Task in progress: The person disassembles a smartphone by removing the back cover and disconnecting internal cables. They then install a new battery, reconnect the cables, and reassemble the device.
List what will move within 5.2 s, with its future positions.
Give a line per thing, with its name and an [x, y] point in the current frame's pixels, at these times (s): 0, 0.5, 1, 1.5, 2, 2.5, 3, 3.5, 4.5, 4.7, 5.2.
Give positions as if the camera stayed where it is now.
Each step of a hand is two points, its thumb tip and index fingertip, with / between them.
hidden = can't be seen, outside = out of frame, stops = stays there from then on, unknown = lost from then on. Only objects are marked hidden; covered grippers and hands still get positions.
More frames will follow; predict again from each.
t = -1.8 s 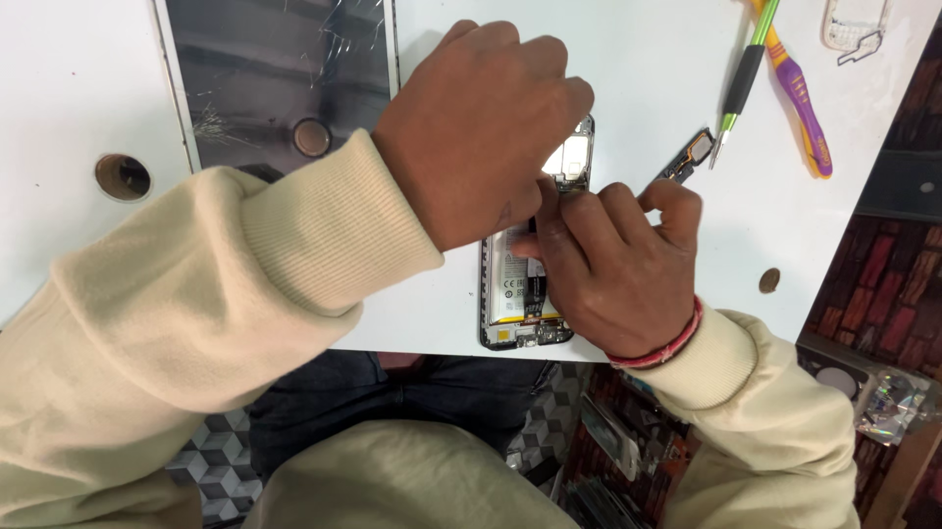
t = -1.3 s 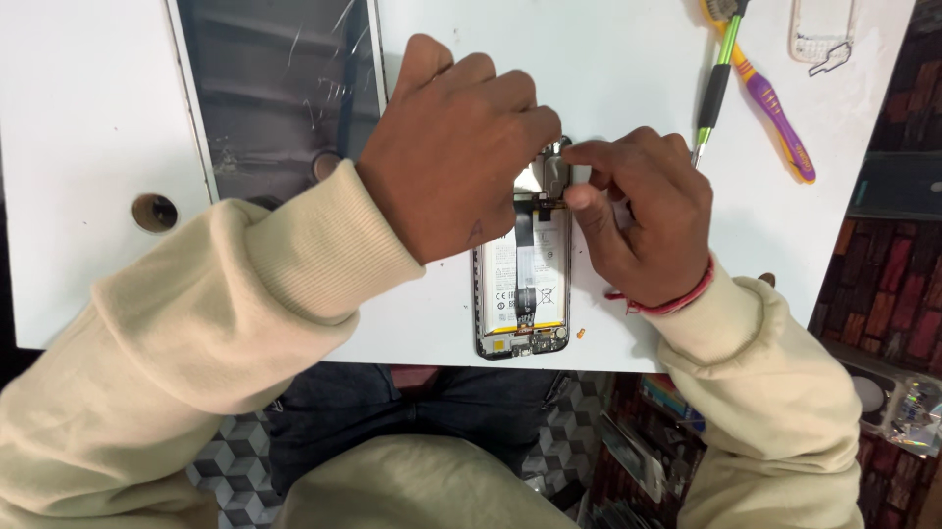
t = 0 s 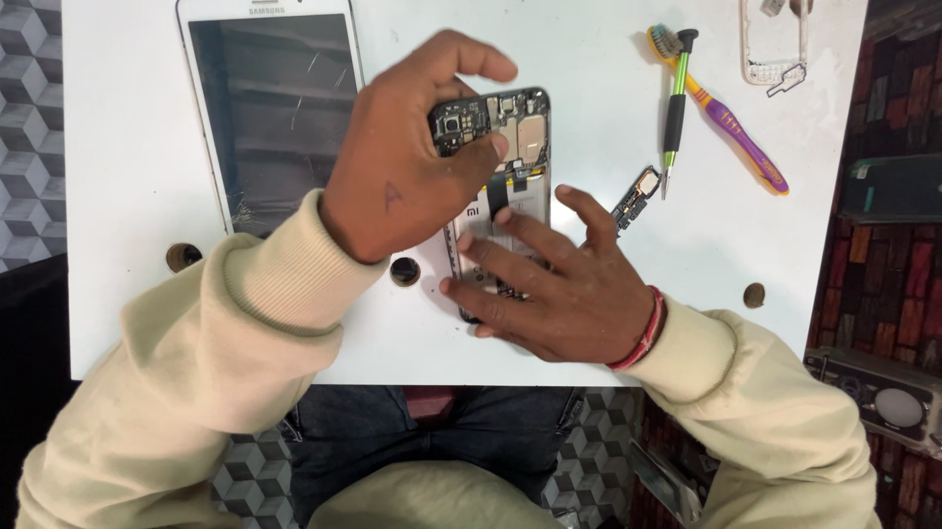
opened smartphone with exposed battery: [496, 209] [506, 192] [514, 195] [515, 201] [523, 184] [525, 190] [496, 166] [488, 142] [556, 66] [550, 53] [556, 59]
left hand: [495, 138]/[505, 72] [498, 155]/[509, 49] [515, 153]/[541, 73] [509, 153]/[537, 64] [556, 160]/[527, 10] [520, 170]/[533, 37] [484, 123]/[479, 48] [484, 85]/[448, 1] [518, 205]/[469, 3] [524, 198]/[460, 8] [523, 198]/[468, 4]
right hand: [468, 329]/[449, 283] [523, 262]/[596, 151] [536, 223]/[600, 91] [543, 220]/[600, 92] [559, 209]/[611, 101] [554, 210]/[604, 118] [554, 231]/[577, 118] [545, 240]/[538, 129] [559, 189]/[626, 55] [556, 193]/[614, 53] [563, 190]/[604, 63]

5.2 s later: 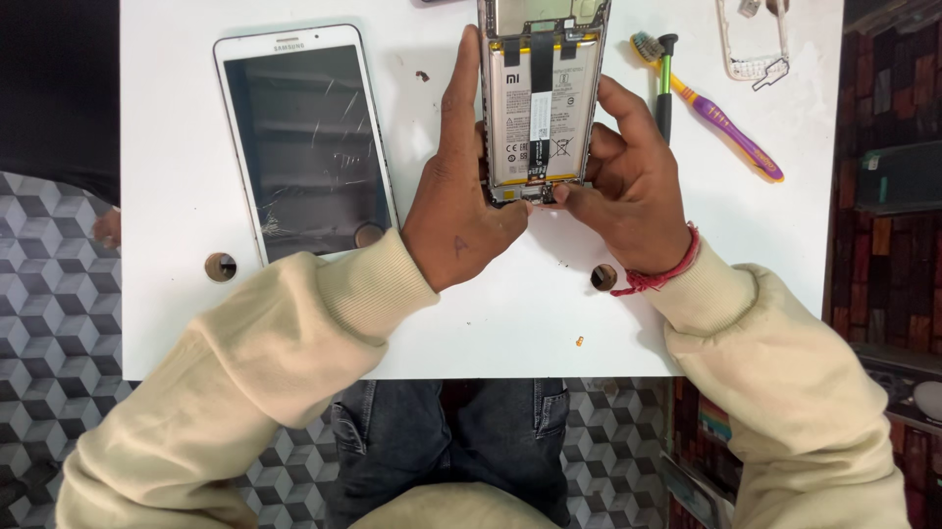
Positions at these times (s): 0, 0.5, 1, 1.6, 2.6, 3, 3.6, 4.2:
opened smartphone with exposed battery: [540, 73] [538, 72] [537, 67] [532, 64] [529, 73] [534, 75] [543, 77] [533, 101]
left hand: [523, 198]/[458, 34] [526, 192]/[455, 31] [523, 193]/[454, 30] [529, 192]/[457, 28] [522, 199]/[456, 38] [524, 195]/[463, 34] [539, 193]/[477, 14] [522, 180]/[474, 48]
right hand: [559, 188]/[584, 74] [557, 180]/[587, 69] [565, 186]/[585, 65] [559, 181]/[594, 59] [590, 182]/[600, 71] [566, 191]/[597, 68] [562, 197]/[606, 61] [577, 181]/[596, 80]

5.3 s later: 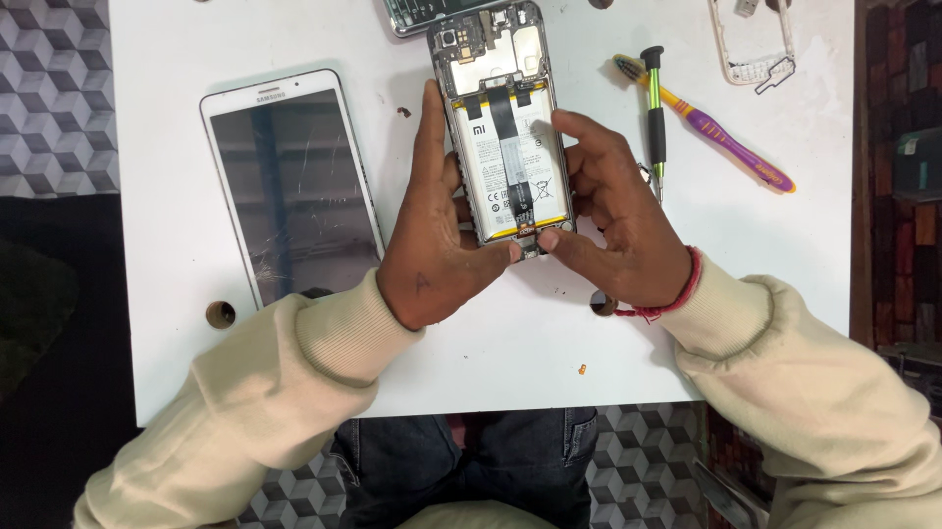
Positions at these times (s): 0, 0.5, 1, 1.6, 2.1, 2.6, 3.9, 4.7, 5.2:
left hand: [511, 242]/[428, 88] [526, 226]/[434, 74] [514, 230]/[435, 77] [532, 236]/[424, 86] [533, 236]/[425, 92] [535, 233]/[420, 91] [522, 225]/[412, 91] [536, 231]/[423, 93] [534, 232]/[422, 91]
right hand: [540, 236]/[555, 116] [568, 214]/[568, 102] [558, 222]/[567, 100] [555, 226]/[562, 102] [550, 224]/[563, 105] [554, 225]/[558, 109] [541, 224]/[556, 123] [552, 225]/[561, 127] [549, 235]/[558, 124]

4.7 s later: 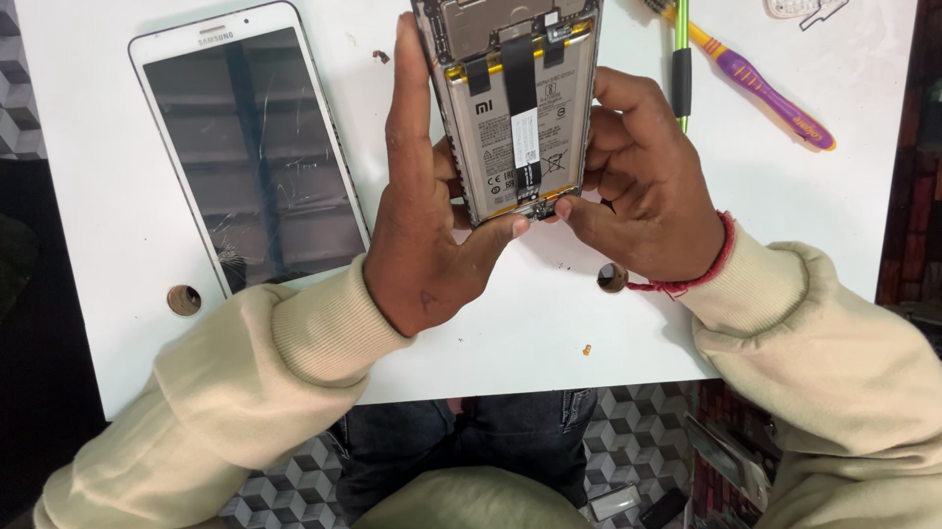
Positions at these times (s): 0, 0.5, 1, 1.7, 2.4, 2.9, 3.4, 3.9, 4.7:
opened smartphone with exposed battery: [518, 79] [512, 82] [515, 82] [510, 70] [506, 100] [507, 124] [500, 117] [515, 135] [519, 143]
left hand: [538, 212]/[395, 42] [536, 213]/[393, 38] [534, 217]/[399, 32] [540, 206]/[385, 42] [532, 216]/[410, 37] [526, 216]/[443, 56] [493, 202]/[434, 49] [510, 221]/[442, 61] [514, 233]/[446, 71]
right hand: [555, 201]/[570, 83] [553, 214]/[567, 79] [553, 209]/[566, 77] [546, 203]/[566, 88] [578, 172]/[572, 62] [576, 174]/[569, 71] [549, 252]/[570, 208] [547, 237]/[566, 234] [562, 256]/[559, 245]

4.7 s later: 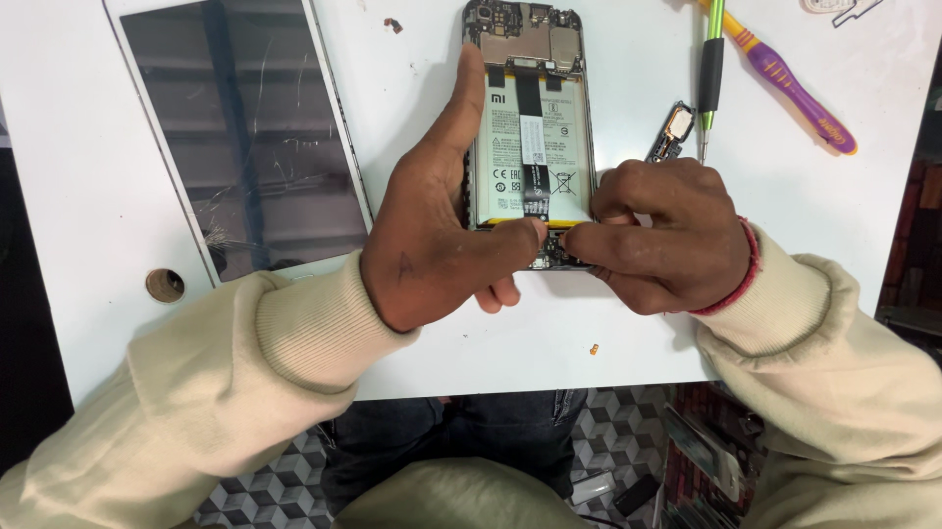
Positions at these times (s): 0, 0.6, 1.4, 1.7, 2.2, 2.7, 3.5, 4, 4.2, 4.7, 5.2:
opened smartphone with exposed battery: [530, 129] [522, 102] [517, 118] [507, 150] [503, 210] stops
left hand: [528, 231]/[462, 46] [539, 224]/[445, 2] [548, 191]/[449, 30] [533, 202]/[490, 69] [504, 136]/[472, 39] [516, 190]/[491, 33] [515, 203]/[506, 111] [522, 225]/[539, 120] [523, 229]/[527, 133] [517, 232]/[522, 137] [515, 228]/[521, 136]
right hand: [573, 255]/[573, 245] [587, 228]/[578, 227] [527, 234]/[542, 228] [544, 263]/[550, 263] [571, 237]/[567, 238] [647, 95]/[638, 71] [799, 14]/outside [667, 100]/[639, 81] [605, 151]/[586, 138] [581, 169]/[560, 155] [578, 166]/[559, 157]

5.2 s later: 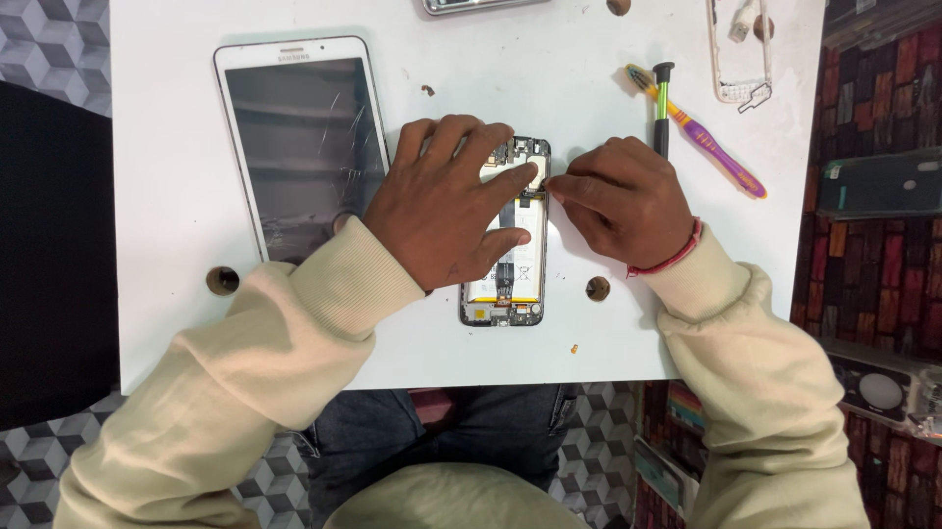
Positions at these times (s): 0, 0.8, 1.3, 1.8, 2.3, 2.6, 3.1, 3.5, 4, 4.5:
right hand: [566, 195]/[554, 186] [579, 191]/[547, 179] [570, 190]/[557, 182] [568, 190]/[552, 182] [563, 188]/[553, 183] [561, 186]/[551, 181] [565, 185]/[554, 186] [559, 186]/[551, 185] [566, 197]/[546, 187] [582, 180]/[555, 171]

